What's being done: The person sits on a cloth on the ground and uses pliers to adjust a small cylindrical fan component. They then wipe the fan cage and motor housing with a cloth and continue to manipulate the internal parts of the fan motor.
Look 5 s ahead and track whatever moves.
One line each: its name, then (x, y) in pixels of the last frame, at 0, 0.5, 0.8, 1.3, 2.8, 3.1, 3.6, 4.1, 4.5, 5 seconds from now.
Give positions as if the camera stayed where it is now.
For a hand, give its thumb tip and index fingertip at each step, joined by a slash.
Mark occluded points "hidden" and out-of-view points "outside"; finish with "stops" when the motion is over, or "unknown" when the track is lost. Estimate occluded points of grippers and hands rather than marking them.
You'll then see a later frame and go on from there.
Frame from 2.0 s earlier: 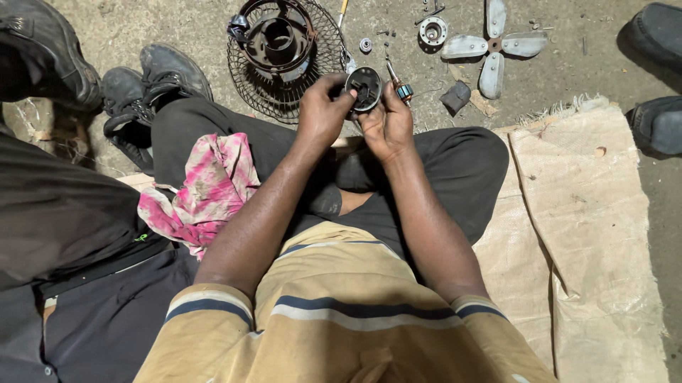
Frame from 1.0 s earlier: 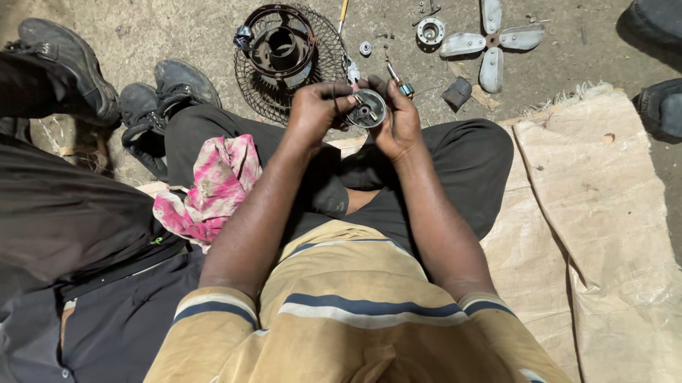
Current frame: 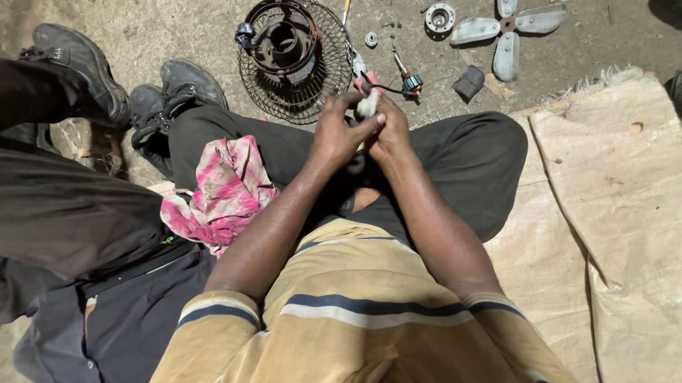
round motor end cap with wire: (368, 105) (318, 99) (298, 111) (289, 113) (340, 156) (343, 157) (347, 159) (351, 161) (348, 168) (343, 167)
pink and white rag: (221, 194) (221, 194) (221, 194) (221, 194) (238, 226) (291, 205) (291, 204) (301, 199) (277, 208) (269, 210)
left hand: (378, 120)/(357, 93) (305, 108)/(309, 97) (286, 117)/(292, 111) (278, 120)/(283, 113) (247, 213)/(229, 198) (349, 190)/(350, 162) (345, 184)/(350, 154) (309, 161)/(310, 147) (330, 169)/(332, 154) (326, 170)/(325, 160)
right hand: (376, 92)/(366, 77) (432, 71)/(426, 67) (434, 67)/(431, 61) (447, 61)/(442, 49) (367, 128)/(328, 124) (362, 132)/(328, 112) (370, 136)/(332, 121) (375, 128)/(328, 128) (363, 136)/(326, 140) (351, 139)/(322, 144)

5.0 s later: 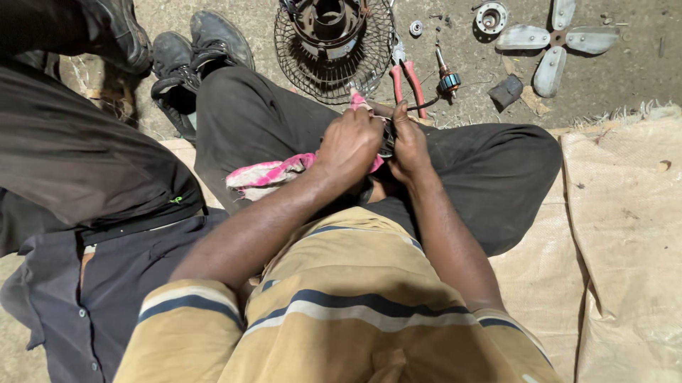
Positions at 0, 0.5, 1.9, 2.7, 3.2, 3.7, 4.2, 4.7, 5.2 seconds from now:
round motor end cap with wire: (387, 136) (390, 136) (406, 130) (402, 126) (403, 122) (406, 123) (408, 119) (406, 120) (420, 115)
pink and white rag: (304, 166) (302, 169) (313, 172) (313, 176) (316, 176) (314, 170) (320, 171) (328, 172) (380, 146)
left hand: (370, 135)/(370, 125) (368, 145)/(370, 133) (397, 120)/(398, 108) (387, 147)/(388, 133) (391, 139)/(393, 124) (388, 162)/(397, 147) (395, 151)/(398, 140) (407, 154)/(412, 142) (395, 118)/(393, 100)
right hand: (403, 107)/(369, 109) (414, 105)/(379, 106) (423, 105)/(392, 104) (427, 102)/(394, 106) (439, 98)/(401, 98) (435, 99)/(403, 103) (443, 95)/(409, 97) (439, 98)/(405, 102) (453, 94)/(418, 92)

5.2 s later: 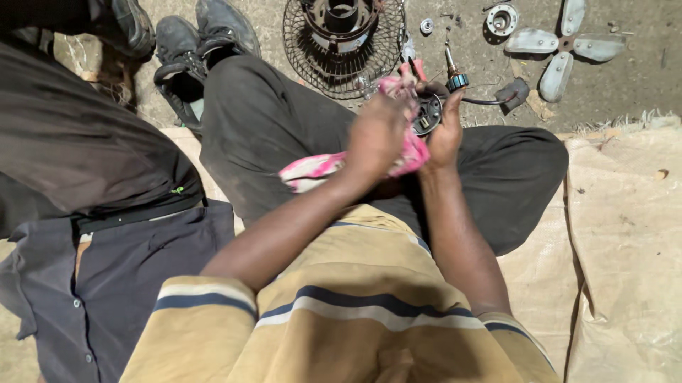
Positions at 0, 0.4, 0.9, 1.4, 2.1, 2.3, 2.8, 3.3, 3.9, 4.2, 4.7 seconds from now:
round motor end cap with wire: (426, 113) (423, 112) (427, 110) (429, 129) (433, 118) (436, 117) (418, 119) (424, 117) (423, 121) (428, 115) hidden
pink and white rag: (384, 144) (366, 148) (391, 171) (360, 140) (390, 148) (405, 112) (385, 120) (406, 157) (395, 158) (362, 138) (397, 116)
left hand: (401, 115)/(399, 97) (408, 147)/(414, 121) (407, 148)/(425, 132) (353, 106)/(363, 91) (401, 120)/(415, 101) (407, 149)/(428, 116) (409, 146)/(405, 134) (410, 137)/(423, 119) (406, 140)/(409, 130) (346, 134)/(347, 112) (414, 155)/(417, 140)
right hand: (461, 93)/(425, 89) (454, 96)/(425, 92) (455, 88)/(428, 89) (448, 98)/(432, 102) (468, 88)/(441, 87) (457, 90)/(428, 90) (430, 95)/(405, 102) (444, 93)/(414, 98) (445, 91)/(418, 97) (467, 90)/(427, 77) (440, 97)/(412, 77)

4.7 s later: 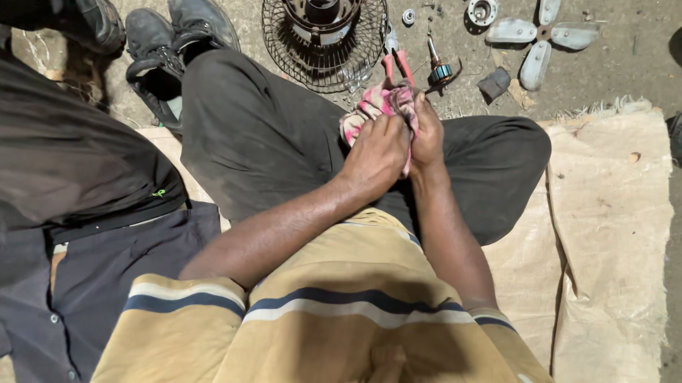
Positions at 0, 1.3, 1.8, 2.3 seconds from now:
pink and white rag: (379, 115) (404, 141) (394, 142) (395, 137)
left hand: (398, 153)/(400, 138) (418, 130)/(417, 115) (405, 159)/(417, 148) (416, 154)/(423, 138)
right hand: (421, 95)/(393, 75) (447, 93)/(408, 96) (458, 93)/(422, 93) (456, 93)/(423, 91)

